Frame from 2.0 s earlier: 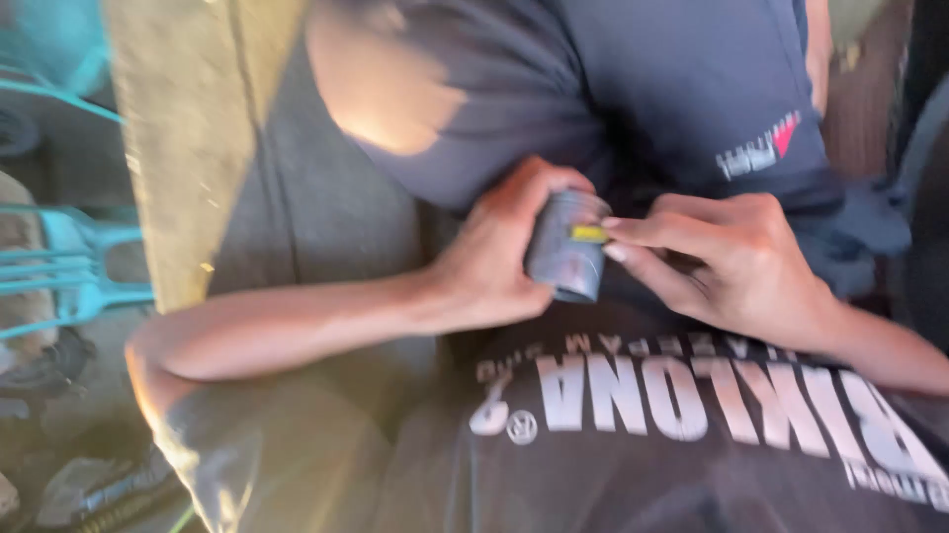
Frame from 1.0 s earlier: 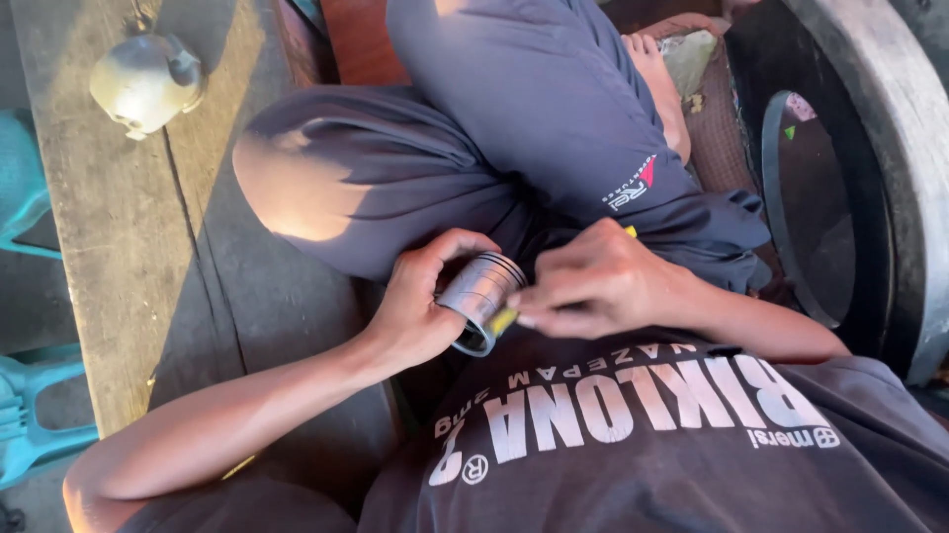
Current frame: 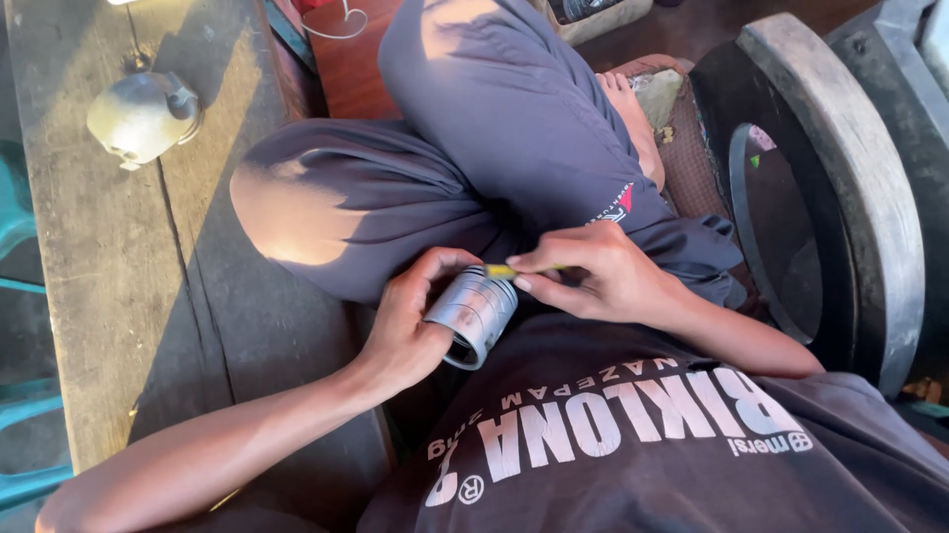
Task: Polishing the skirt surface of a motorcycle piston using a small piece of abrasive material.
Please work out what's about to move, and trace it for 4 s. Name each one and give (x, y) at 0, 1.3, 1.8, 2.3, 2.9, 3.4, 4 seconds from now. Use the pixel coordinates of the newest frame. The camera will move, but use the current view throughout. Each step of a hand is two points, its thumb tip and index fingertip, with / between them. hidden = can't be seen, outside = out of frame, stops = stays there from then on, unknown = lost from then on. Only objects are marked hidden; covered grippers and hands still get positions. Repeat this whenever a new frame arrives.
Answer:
silver metal piston: (472, 315) (492, 299) (476, 290) (482, 276) (475, 272) (457, 268) (461, 272)
small yellow abrasive tool: (519, 271) (535, 258) (503, 289) (475, 318) (524, 229) (490, 268) (486, 246)
left hand: (476, 310)/(483, 266) (493, 290)/(499, 243) (484, 277)/(487, 238) (486, 292)/(481, 238) (459, 289)/(452, 225) (459, 283)/(452, 218) (511, 318)/(471, 231)
right hand: (523, 273)/(513, 273) (522, 270)/(520, 268) (515, 288)/(517, 296) (498, 311)/(488, 309) (523, 243)/(528, 240) (500, 269)/(489, 272) (503, 256)/(503, 266)

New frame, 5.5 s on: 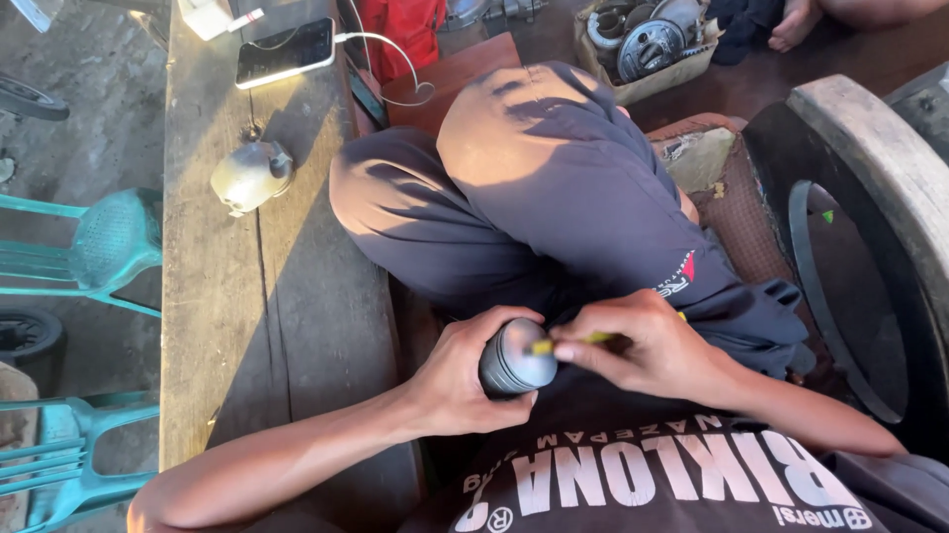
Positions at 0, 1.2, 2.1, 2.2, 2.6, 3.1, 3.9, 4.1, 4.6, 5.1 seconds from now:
silver metal piston: (516, 357) (513, 380) (512, 401) (513, 394) (505, 397) (500, 376) (477, 337) (480, 342) (499, 359) (500, 362)
small yellow abrasive tool: (571, 342) (555, 360) (540, 394) (543, 368) (543, 366) (550, 333) (550, 333) (554, 342) (558, 341) (539, 351)
left hand: (527, 396)/(536, 325) (530, 408)/(536, 347) (532, 420)/(534, 366) (533, 420)/(535, 360) (530, 417)/(532, 357) (534, 411)/(515, 339) (516, 377)/(500, 308) (518, 383)/(506, 313) (537, 392)/(518, 325) (531, 400)/(521, 331)
right hand: (562, 354)/(568, 349) (550, 377)/(553, 363) (531, 405)/(557, 395) (540, 383)/(556, 377) (532, 382)/(566, 379) (534, 340)/(553, 350) (536, 340)/(554, 343) (534, 347)/(557, 354) (546, 348)/(564, 354) (535, 365)/(559, 366)

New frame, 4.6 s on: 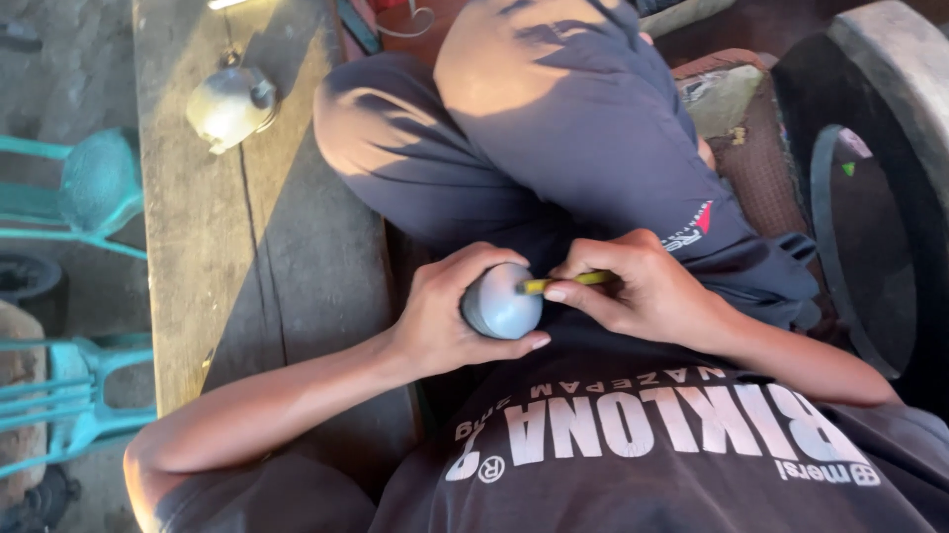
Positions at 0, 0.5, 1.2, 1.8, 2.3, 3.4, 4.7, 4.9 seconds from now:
silver metal piston: (501, 301) (503, 304) (502, 297) (505, 293) (501, 292) (503, 278) stops
small yellow abrasive tool: (564, 281) (543, 292) (545, 277) (547, 294) (563, 277) (557, 263) (529, 308) (526, 319)
left hand: (541, 334)/(521, 265) (534, 343)/(524, 272) (537, 336)/(521, 264) (542, 343)/(527, 259) (520, 292)/(529, 258) (496, 257)/(518, 230) (508, 259)/(512, 227) (510, 264)/(515, 229)
right hand: (550, 288)/(570, 295) (539, 306)/(564, 308) (541, 283)/(567, 289) (537, 304)/(563, 306) (546, 288)/(566, 294) (548, 267)/(558, 262) (534, 313)/(557, 310) (531, 317)/(551, 315)

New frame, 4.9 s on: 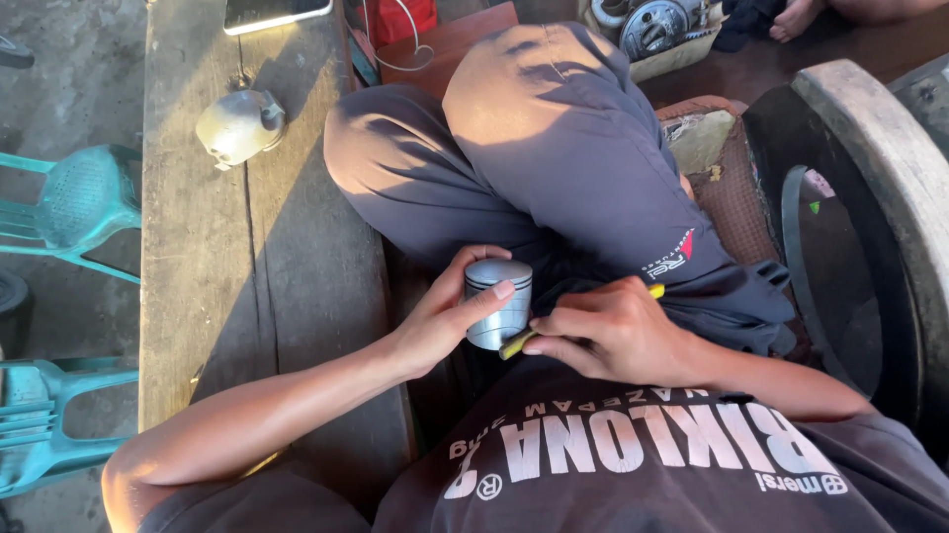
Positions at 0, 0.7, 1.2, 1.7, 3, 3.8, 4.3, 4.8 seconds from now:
silver metal piston: (498, 302) (498, 305) (493, 315) (502, 331) (514, 363) (505, 345) (499, 333) (509, 349)
small yellow abrasive tool: (522, 341) (550, 300) (554, 322) (545, 340) (556, 344) (558, 321) (559, 329) (545, 309)
left hand: (507, 288)/(511, 257) (512, 297)/(514, 257) (524, 355)/(517, 290) (528, 368)/(530, 304) (537, 404)/(544, 282) (528, 387)/(524, 263) (525, 376)/(518, 251) (525, 390)/(521, 257)
right hand: (527, 339)/(545, 337) (535, 308)/(556, 310) (536, 329)/(550, 336) (532, 350)/(559, 351) (547, 351)/(561, 355) (546, 332)/(571, 336) (547, 339)/(570, 341) (532, 313)/(562, 329)

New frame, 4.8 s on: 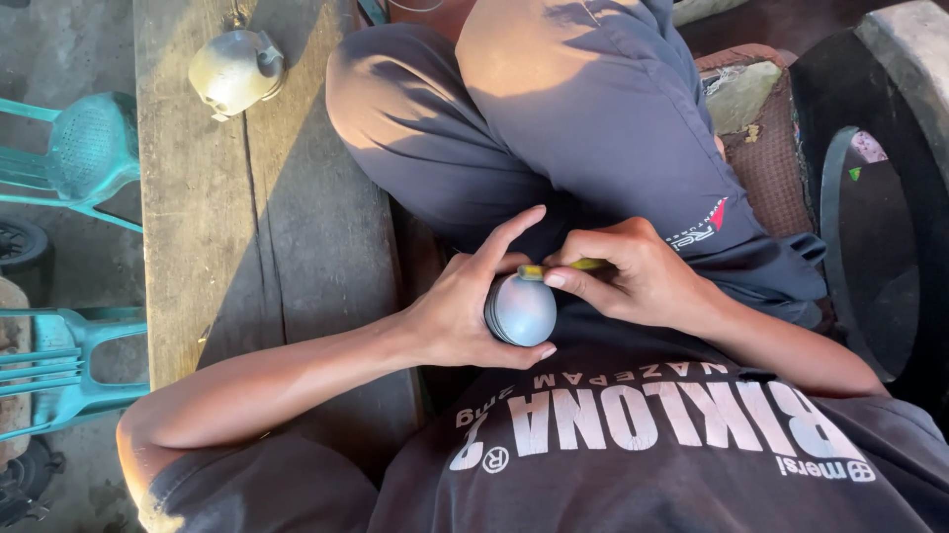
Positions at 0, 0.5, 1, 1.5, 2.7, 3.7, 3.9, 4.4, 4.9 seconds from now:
left hand: (536, 352)/(537, 212) (533, 346)/(526, 203) (537, 353)/(534, 207) (532, 360)/(533, 211) (525, 314)/(512, 205) (528, 309)/(498, 203) (534, 316)/(500, 210) (534, 310)/(503, 202) (531, 312)/(508, 201)
right hand: (546, 272)/(578, 290) (549, 273)/(574, 286) (545, 275)/(571, 288) (551, 287)/(574, 295) (549, 283)/(567, 293) (548, 292)/(567, 304) (540, 270)/(555, 282) (544, 282)/(564, 292) (542, 283)/(561, 294)

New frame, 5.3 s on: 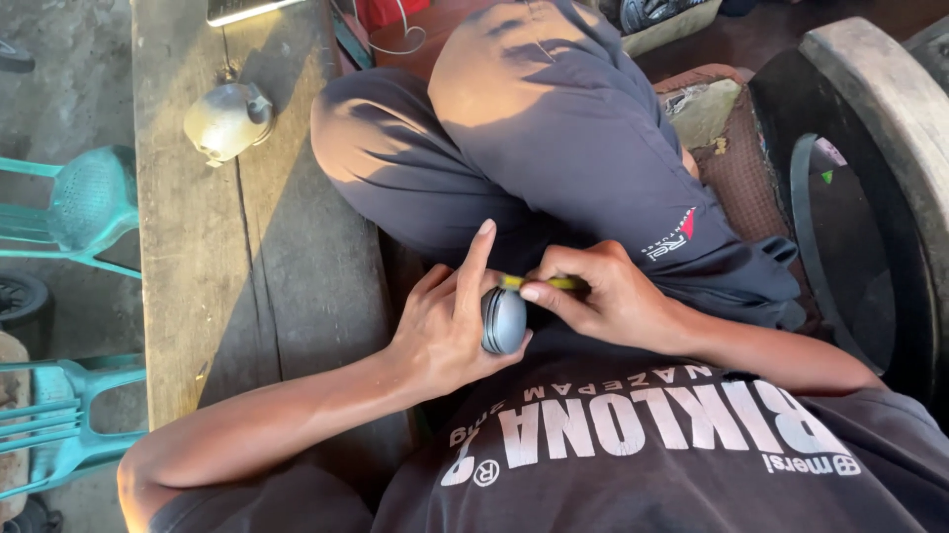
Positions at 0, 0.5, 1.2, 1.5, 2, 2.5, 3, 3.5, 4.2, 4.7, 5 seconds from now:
silver metal piston: (503, 321) (501, 317) (491, 318) (497, 323) (500, 331) (501, 329) (499, 333) (498, 333) (498, 334) (504, 345) (504, 343)
left hand: (520, 327)/(484, 224) (518, 331)/(476, 220) (514, 338)/(466, 213) (521, 349)/(473, 218) (522, 360)/(483, 227) (523, 358)/(480, 221) (522, 363)/(481, 223) (520, 362)/(482, 220) (518, 364)/(485, 217) (523, 374)/(503, 230) (523, 374)/(503, 229)
right hand: (530, 290)/(545, 300) (530, 287)/(542, 295) (530, 294)/(543, 300) (531, 293)/(544, 305) (525, 293)/(544, 306) (524, 301)/(542, 310) (532, 307)/(544, 312) (528, 313)/(542, 314) (528, 301)/(544, 306) (532, 309)/(550, 313) (537, 308)/(556, 314)

